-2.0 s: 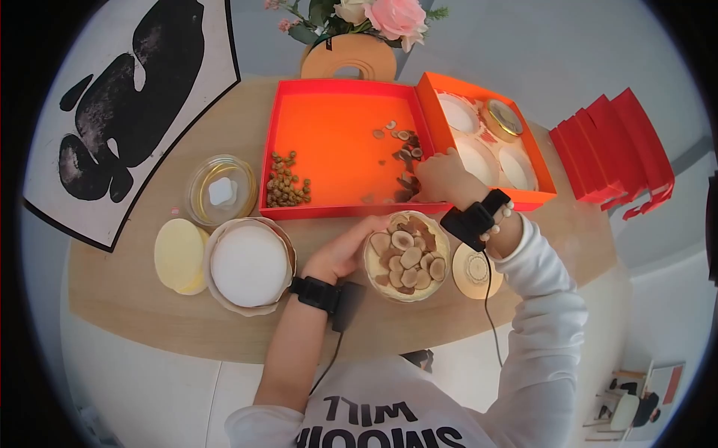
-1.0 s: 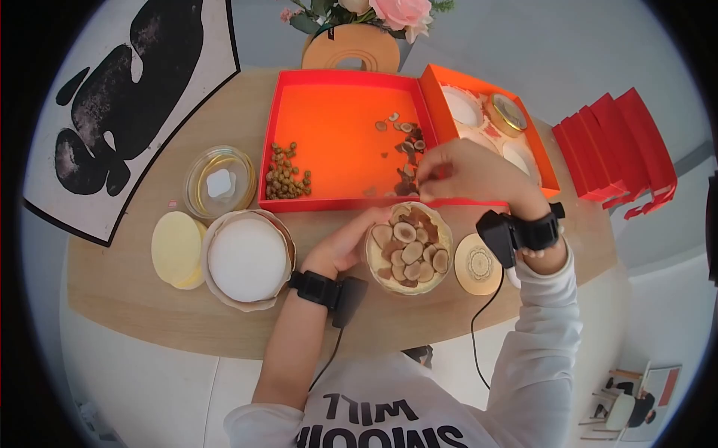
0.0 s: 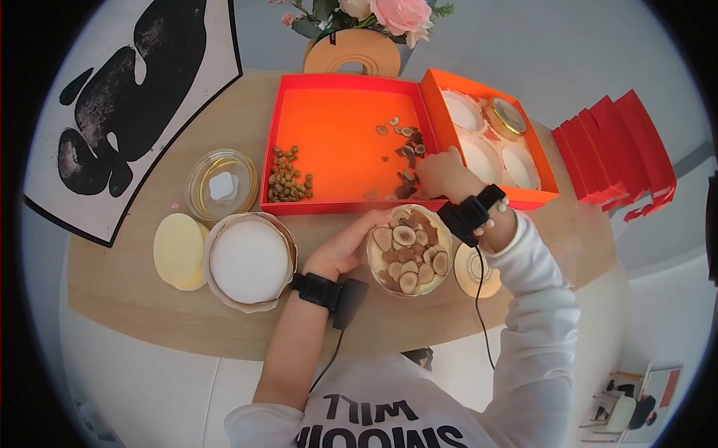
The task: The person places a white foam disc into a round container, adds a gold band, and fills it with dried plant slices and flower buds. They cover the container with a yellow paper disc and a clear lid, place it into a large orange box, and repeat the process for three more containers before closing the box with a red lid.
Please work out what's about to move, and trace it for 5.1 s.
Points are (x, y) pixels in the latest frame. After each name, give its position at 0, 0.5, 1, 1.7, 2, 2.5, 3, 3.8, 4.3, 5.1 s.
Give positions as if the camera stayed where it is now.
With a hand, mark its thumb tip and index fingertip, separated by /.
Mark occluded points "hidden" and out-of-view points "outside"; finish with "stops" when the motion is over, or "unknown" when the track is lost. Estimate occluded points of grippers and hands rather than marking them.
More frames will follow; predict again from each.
round container of dried slices: (408, 251) (409, 251) (408, 248) (408, 249) (408, 248) (407, 244) (404, 239) (398, 254) (409, 247) (414, 234)
clear lid with gold rim: (221, 184) (221, 184) (221, 184) (221, 184) (221, 184) (221, 184) (221, 184) (213, 187) (190, 166) (423, 227)
pinch of dried brown slices: hidden (414, 177) (424, 190) hidden hidden hidden hidden hidden hidden hidden
pinch of dried brown slices: hidden hidden hidden hidden (416, 180) (419, 206) (412, 225) hidden hidden hidden
left hand: (388, 210)/(407, 219) (389, 210)/(409, 219) (387, 209)/(408, 212) (386, 208)/(407, 214) (386, 208)/(407, 215) (385, 205)/(400, 203) (378, 199)/(401, 199) (375, 213)/(389, 214) (377, 203)/(395, 207) (372, 191)/(399, 193)
right hand: (419, 201)/(424, 186) (418, 197)/(422, 187) (428, 191)/(425, 188) (427, 190)/(428, 184) (426, 193)/(425, 187) (427, 211)/(426, 203) (419, 228)/(416, 215) (242, 195)/(240, 195) (214, 157)/(216, 151) (440, 159)/(429, 180)

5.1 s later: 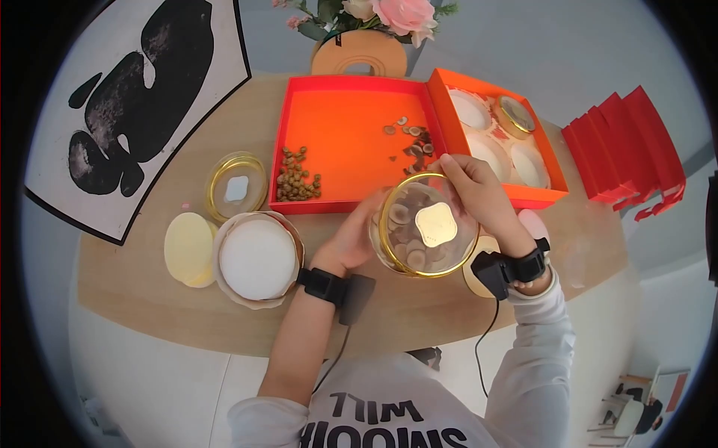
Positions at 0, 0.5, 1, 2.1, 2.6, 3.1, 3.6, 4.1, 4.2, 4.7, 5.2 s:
round container of dried slices: (420, 233) (419, 228) (415, 225) (417, 227) (416, 208) (421, 208) (540, 157) (531, 165) stops
clear lid with gold rim: (427, 225) (421, 219) (417, 216) (419, 223) (418, 201) (424, 204) (544, 148) (534, 161) stops
left hand: (377, 190)/(405, 192) (372, 186)/(404, 191) (370, 182)/(411, 190) (382, 211)/(404, 193) (386, 210)/(398, 188) (387, 208)/(401, 188) (389, 192)/(414, 187) unknown
right hand: (444, 157)/(434, 178) (418, 171)/(423, 159) (413, 267)/(409, 201) (434, 196)/(429, 175) (445, 174)/(436, 160) (454, 175)/(437, 163) (568, 142)/(562, 139) (549, 157)/(555, 161) (548, 156)/(552, 161) (529, 158)/(546, 163) (532, 166)/(532, 156)

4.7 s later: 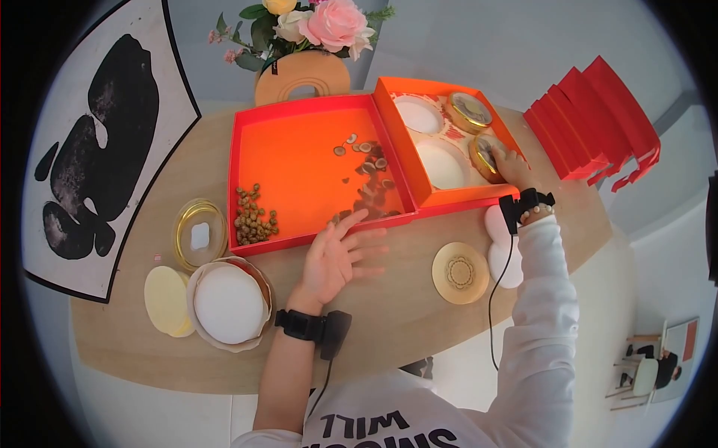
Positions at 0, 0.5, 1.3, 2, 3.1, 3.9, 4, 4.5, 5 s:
clear round plastic container: (536, 263) (536, 263) (536, 263) (536, 263) (536, 263) (536, 263) (536, 263) (536, 263) (543, 242)
right hand: (490, 152)/(509, 153) (495, 159)/(493, 149) (468, 154)/(468, 139) (464, 169)/(464, 151) (520, 156)/(513, 154) (538, 163)/(531, 154) (554, 174)/(552, 172) (544, 235)/(553, 240) (535, 224)/(540, 228)

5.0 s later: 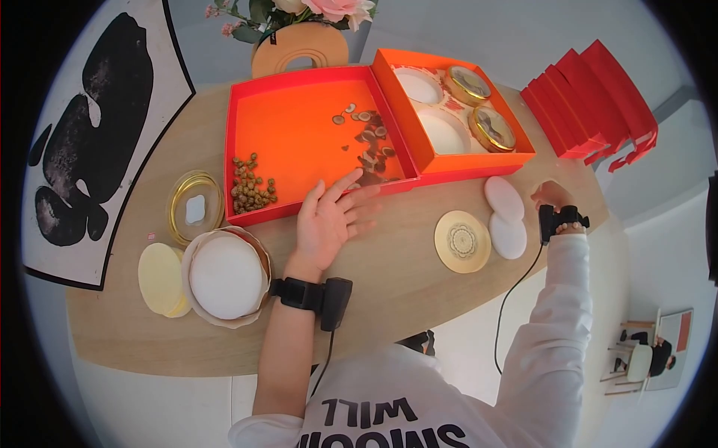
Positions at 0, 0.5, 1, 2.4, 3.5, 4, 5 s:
clear round plastic container: (553, 197) (546, 153) (412, 128) (337, 185) (338, 186) (334, 181) (328, 171)
thin white disc: (508, 235) (508, 235) (508, 235) (508, 235) hidden hidden (324, 193)
right hand: (534, 197)/(539, 202) (548, 164)/(554, 167) (457, 169)/(450, 153) (270, 306)/(272, 306) (443, 255)/(461, 215) (452, 231)/(457, 221) (296, 216)/(291, 192)

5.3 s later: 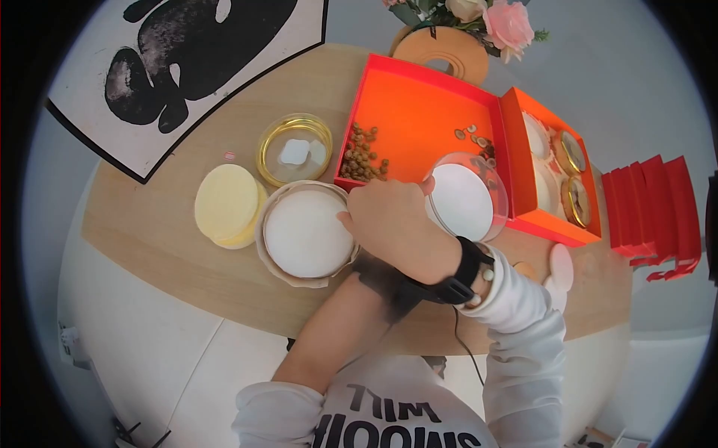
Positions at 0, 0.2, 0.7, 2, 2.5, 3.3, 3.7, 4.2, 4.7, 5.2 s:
thin white disc: (460, 202) (460, 201) (462, 201) (484, 206) (479, 205) (463, 200) (459, 199) (461, 201) (464, 198) hidden
gold paper band with white inside: (307, 233) (308, 223) (503, 170) (476, 205) (471, 199) (469, 197) (469, 196) (471, 197) (474, 195) (468, 201)
thick white foam discs: (307, 233) (307, 233) (307, 233) (307, 233) (307, 233) (307, 233) (306, 221) (308, 220) (318, 184) (473, 195)
left hand: (420, 184)/(457, 189) (419, 187)/(453, 194) (426, 170)/(464, 174) (439, 185)/(466, 186) (438, 186)/(465, 182) (439, 191)/(463, 183) (439, 191)/(465, 186) (442, 192)/(466, 180) (435, 190)/(456, 184) (441, 189)/(469, 181)
right hand: (349, 217)/(371, 216) (358, 197)/(372, 199) (547, 175)/(550, 188) (494, 176)/(488, 148) (492, 203)/(495, 164) (320, 272)/(304, 247) (308, 248)/(299, 230) (319, 251)/(313, 240) (365, 209)/(361, 190) (498, 224)/(501, 212)

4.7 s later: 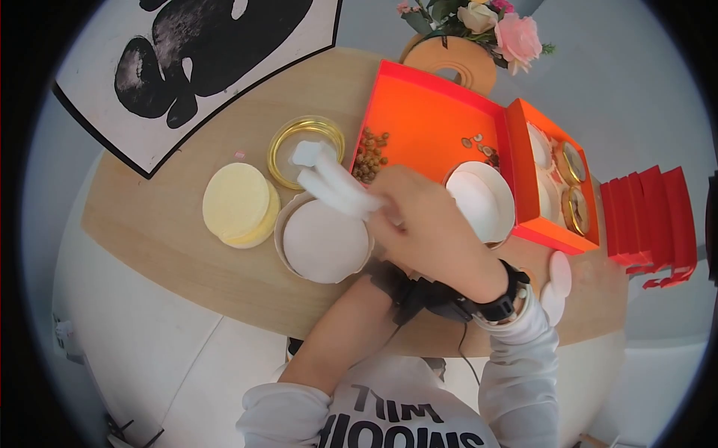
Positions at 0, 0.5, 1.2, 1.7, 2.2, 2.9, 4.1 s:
thick white foam discs: (337, 187) (480, 202) (474, 202) (476, 197) (481, 204) (482, 193) hidden
yellow paper disc: (236, 200) (236, 200) (236, 200) (236, 200) (232, 204) (249, 106) (474, 210)
left hand: (446, 197)/(463, 191) (452, 197)/(476, 189) (452, 197)/(473, 192) (448, 196)/(470, 195) (444, 203)/(459, 203) (446, 198)/(456, 185) (454, 198)/(477, 195)
right hand: (384, 214)/(381, 196) (505, 231)/(509, 220) (476, 236)/(468, 209) (467, 234)/(459, 215) (263, 222)/(248, 213) (285, 118)/(284, 117) (485, 241)/(471, 201)

